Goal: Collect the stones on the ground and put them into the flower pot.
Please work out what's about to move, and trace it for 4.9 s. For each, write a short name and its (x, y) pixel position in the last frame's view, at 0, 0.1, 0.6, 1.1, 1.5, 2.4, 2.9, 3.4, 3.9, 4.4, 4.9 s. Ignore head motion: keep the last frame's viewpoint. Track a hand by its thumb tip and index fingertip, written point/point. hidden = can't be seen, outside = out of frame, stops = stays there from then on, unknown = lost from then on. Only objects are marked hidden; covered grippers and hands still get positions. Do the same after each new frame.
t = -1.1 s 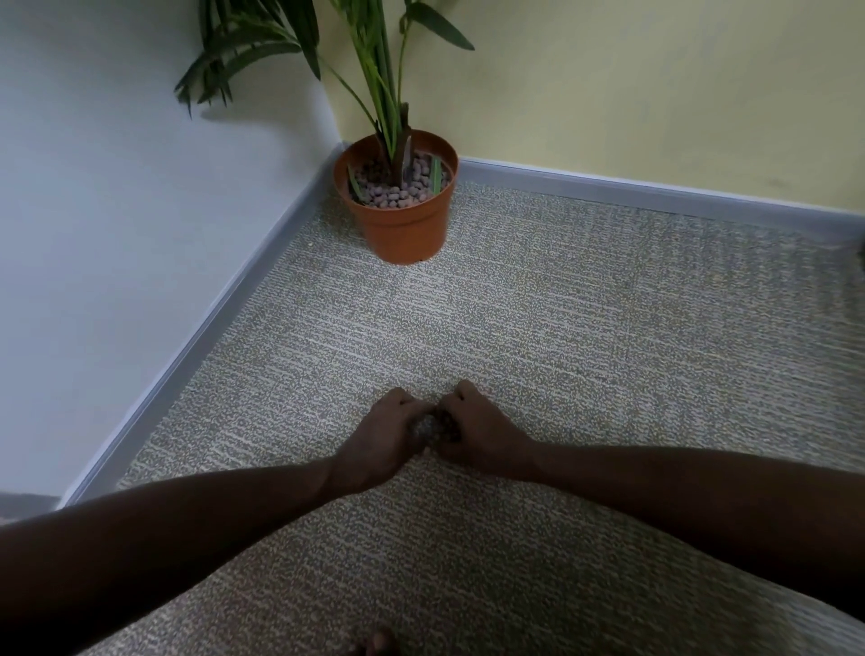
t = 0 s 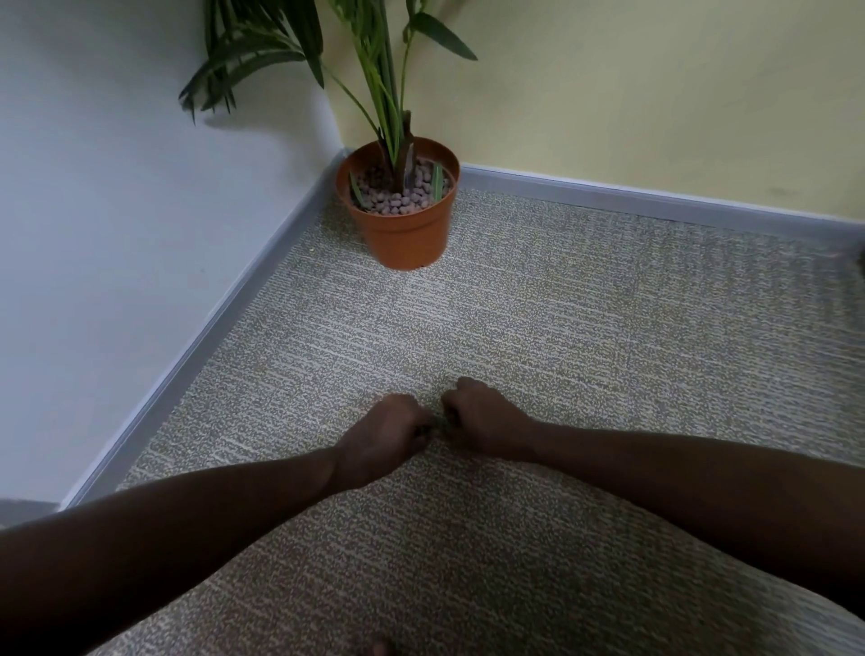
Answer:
handful of small brown stones: (450, 417) (450, 418) (463, 395) hidden hidden hidden hidden hidden hidden hidden hidden
small brown stone: hidden hidden hidden (455, 454) (455, 454) hidden hidden (400, 428) (433, 426) hidden hidden
left hand: (425, 434)/(431, 431) (426, 434)/(431, 433) (427, 439)/(439, 429) (410, 385)/(406, 383) (390, 181)/(392, 177) (432, 506)/(414, 453) (426, 444)/(424, 447) (403, 435)/(403, 435) (436, 426)/(435, 432) (407, 349)/(404, 342) (380, 164)/(383, 162)
right hand: (444, 421)/(457, 416) (445, 423)/(455, 421) (458, 409)/(456, 410) (451, 354)/(448, 350) (394, 179)/(398, 177) (449, 457)/(434, 406) (425, 427)/(427, 425) (430, 424)/(430, 426) (445, 426)/(451, 433) (477, 345)/(471, 346) (392, 163)/(395, 169)

